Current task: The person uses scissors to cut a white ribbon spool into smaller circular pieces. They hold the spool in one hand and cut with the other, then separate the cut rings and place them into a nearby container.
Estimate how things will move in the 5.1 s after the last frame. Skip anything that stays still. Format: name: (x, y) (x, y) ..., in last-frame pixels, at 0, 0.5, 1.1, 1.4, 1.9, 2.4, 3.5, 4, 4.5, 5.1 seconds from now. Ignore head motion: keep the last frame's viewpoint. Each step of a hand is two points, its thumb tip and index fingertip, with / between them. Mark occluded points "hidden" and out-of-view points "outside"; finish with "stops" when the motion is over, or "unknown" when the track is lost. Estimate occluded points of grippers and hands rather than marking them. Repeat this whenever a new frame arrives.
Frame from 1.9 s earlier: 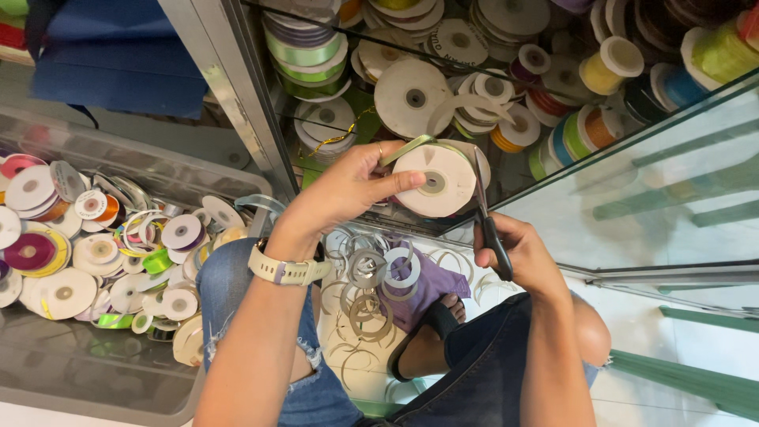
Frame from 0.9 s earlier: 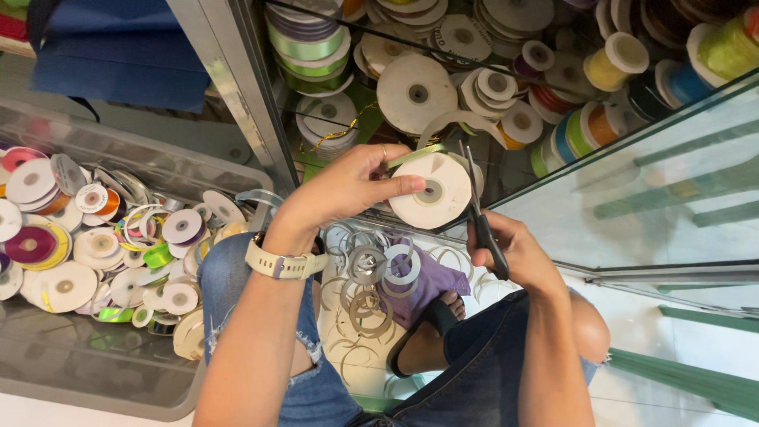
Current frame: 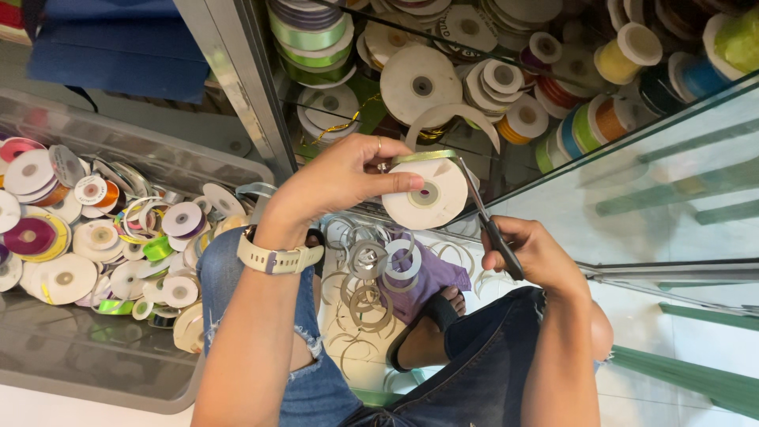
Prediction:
small white spool of green ribbon: (425, 192) (423, 194) (437, 157) (439, 152) (460, 198) (439, 192) (422, 184) (416, 194) (427, 191) (431, 186)
black-handled scissors: (485, 219) (488, 223) (512, 203) (491, 204) (533, 199) (506, 202) (471, 217) (476, 224) (471, 220) (474, 217)
left hand: (429, 188)/(428, 172) (431, 187)/(433, 168) (433, 170)/(432, 140) (437, 176)/(428, 135) (422, 189)/(445, 197) (459, 203)/(452, 174) (438, 182)/(428, 160) (434, 200)/(429, 177) (444, 189)/(447, 150) (443, 182)/(444, 150)
right hand: (477, 265)/(486, 253) (481, 267)/(491, 256) (493, 262)/(473, 216) (467, 258)/(456, 220) (469, 214)/(478, 200) (456, 233)/(470, 213) (453, 261)/(466, 249) (466, 273)/(477, 259) (471, 283)/(450, 242) (466, 279)/(453, 238)

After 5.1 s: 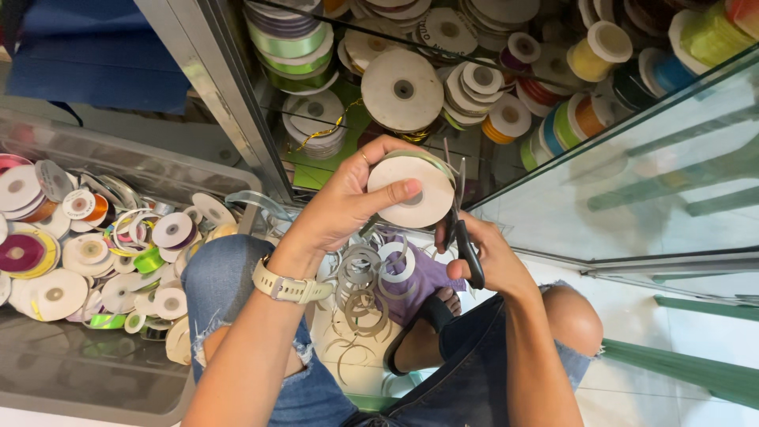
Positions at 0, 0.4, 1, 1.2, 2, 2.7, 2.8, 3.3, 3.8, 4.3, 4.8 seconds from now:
small white spool of green ribbon: (410, 190) (411, 190) (404, 195) (401, 198) (409, 212) (404, 216) (403, 217) (399, 224) (403, 218) (408, 223) (404, 228)
black-handled scissors: (458, 218) (460, 218) (460, 222) (463, 226) (459, 227) (458, 230) (458, 230) (462, 236) (469, 232) (460, 235) (460, 237)
left hand: (421, 185)/(422, 153) (422, 187)/(423, 154) (419, 195)/(422, 162) (416, 201)/(419, 170) (430, 218)/(434, 192) (423, 221)/(425, 198) (422, 221)/(424, 198) (418, 229)/(419, 208) (423, 222)/(421, 200) (431, 229)/(428, 205) (425, 234)/(424, 212)
right hand: (451, 281)/(439, 240) (448, 276)/(442, 245) (452, 273)/(458, 255) (455, 274)/(464, 258) (455, 285)/(452, 253) (457, 282)/(464, 261) (456, 283)/(466, 263) (462, 284)/(473, 269) (467, 289)/(467, 262) (461, 288)/(461, 262) (460, 288)/(468, 269)

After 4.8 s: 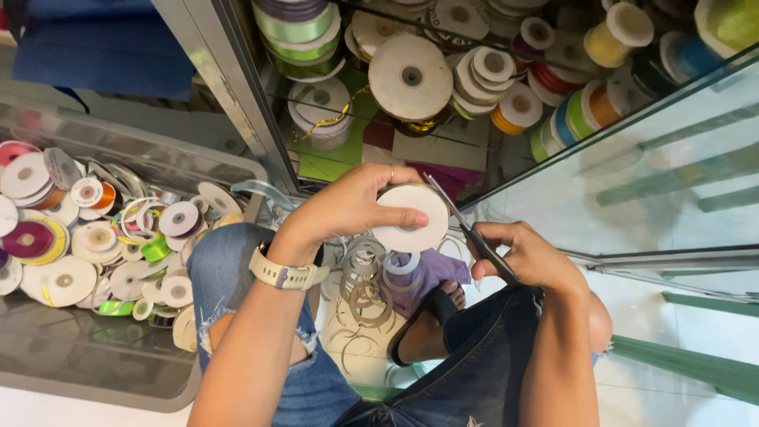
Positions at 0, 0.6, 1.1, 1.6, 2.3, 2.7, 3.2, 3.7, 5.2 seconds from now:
small white spool of green ribbon: (410, 217) (400, 223) (404, 234) (404, 231) (451, 188) (458, 188) (449, 176) (391, 120) (377, 131)
black-handled scissors: (467, 228) (466, 234) (459, 238) (468, 234) (530, 189) (547, 209) (569, 195) (497, 192) (397, 270)
left hand: (432, 223)/(432, 201) (420, 234)/(428, 199) (423, 246)/(424, 217) (421, 243)/(424, 216) (423, 208)/(463, 210) (453, 208)/(468, 149) (441, 182)/(444, 166) (372, 128)/(362, 115) (371, 135)/(359, 116)
right hand: (467, 280)/(475, 260) (467, 282)/(478, 265) (465, 288)/(468, 264) (468, 274)/(479, 258) (471, 205)/(473, 190) (478, 201)/(492, 190) (507, 202)/(513, 184) (462, 217)/(450, 193) (418, 167)/(415, 181)

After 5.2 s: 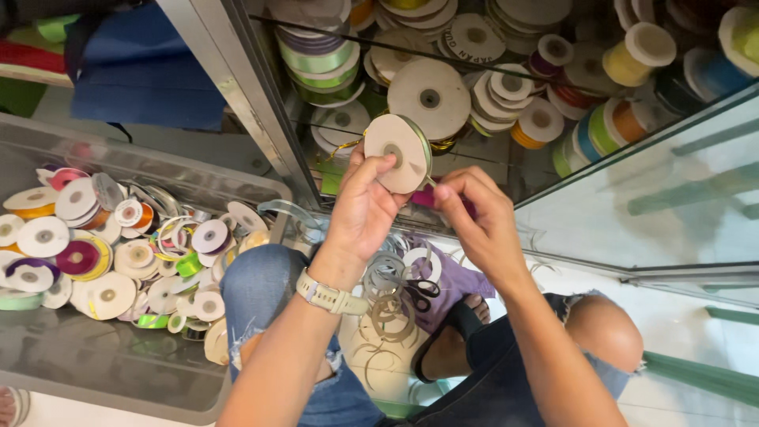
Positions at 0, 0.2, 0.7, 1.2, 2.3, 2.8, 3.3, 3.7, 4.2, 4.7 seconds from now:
small white spool of green ribbon: (397, 154) (396, 150) (403, 153) (405, 146) (422, 165) (446, 185) (436, 168) (405, 151) stops
left hand: (392, 159)/(379, 140) (393, 153)/(375, 136) (403, 156)/(389, 145) (403, 154)/(382, 148) (422, 162)/(399, 134) (452, 191)/(464, 179) (441, 177)/(443, 156) (401, 151)/(393, 138) (393, 150)/(389, 134) (384, 148)/(383, 140)
right hand: (438, 191)/(435, 204) (441, 191)/(438, 205) (422, 200)/(425, 203) (459, 178)/(451, 173) (495, 173)/(494, 170) (509, 179)/(511, 182) (563, 182)/(556, 182) (461, 199)/(463, 198) (433, 194)/(436, 196) (418, 197)/(423, 198)

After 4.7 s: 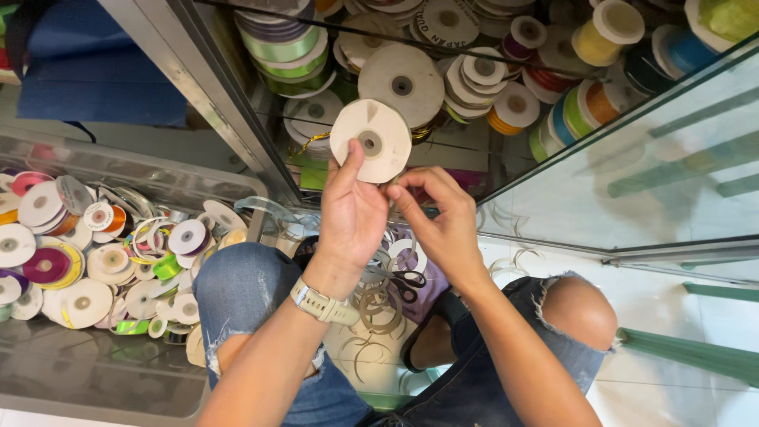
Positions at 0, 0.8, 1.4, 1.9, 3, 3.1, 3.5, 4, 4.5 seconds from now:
small white spool of green ribbon: (370, 141) (433, 177) (428, 162) (420, 147) (422, 153) (422, 163) (401, 181) (400, 170) (476, 131)
left hand: (354, 137)/(353, 129) (425, 190)/(433, 169) (415, 170)/(412, 148) (393, 147)/(390, 135) (426, 172)/(399, 142) (435, 185)/(405, 163) (426, 178)/(425, 160) (389, 152)/(394, 143) (374, 115)/(341, 109)
right hand: (390, 187)/(395, 188) (447, 185)/(449, 169) (468, 162)/(466, 161) (457, 166)/(458, 157) (453, 174)/(448, 156) (437, 172)/(439, 161) (422, 186)/(437, 174) (428, 176)/(429, 182) (497, 151)/(503, 139)

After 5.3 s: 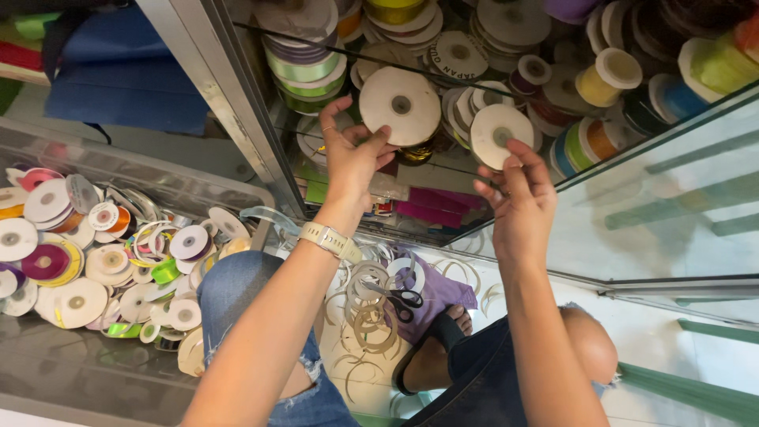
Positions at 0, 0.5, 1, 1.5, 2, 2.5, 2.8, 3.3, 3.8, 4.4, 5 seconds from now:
small white spool of green ribbon: (502, 136) (456, 163) (503, 159) (522, 139) stops
black-handled scissors: (397, 299) (397, 299) (397, 299) (397, 299) (397, 299) (397, 299) (397, 299) (397, 299) (399, 303) (399, 302) (507, 222)
large white spool of dark ribbon: (400, 106) (388, 89) (395, 119) (429, 142) (433, 151) (447, 183) (452, 191) (460, 191) (441, 177) (412, 171) (375, 148)
left hand: (383, 128)/(347, 102) (373, 125)/(336, 106) (379, 151)/(370, 129) (406, 165)/(401, 139) (399, 170)/(404, 151) (431, 179)/(453, 151) (412, 191)/(455, 179) (431, 192)/(440, 183) (410, 186)/(429, 180) (397, 160)/(400, 141) (355, 145)/(377, 137)
right hand: (511, 162)/(511, 145) (470, 185)/(467, 174) (500, 179)/(506, 168) (511, 156)/(518, 149) (502, 163)/(500, 161) (472, 201)/(494, 173) (471, 209)/(495, 190) (461, 220)/(504, 170) (406, 310)/(402, 302) (409, 308)/(412, 301) (486, 272)/(490, 230)

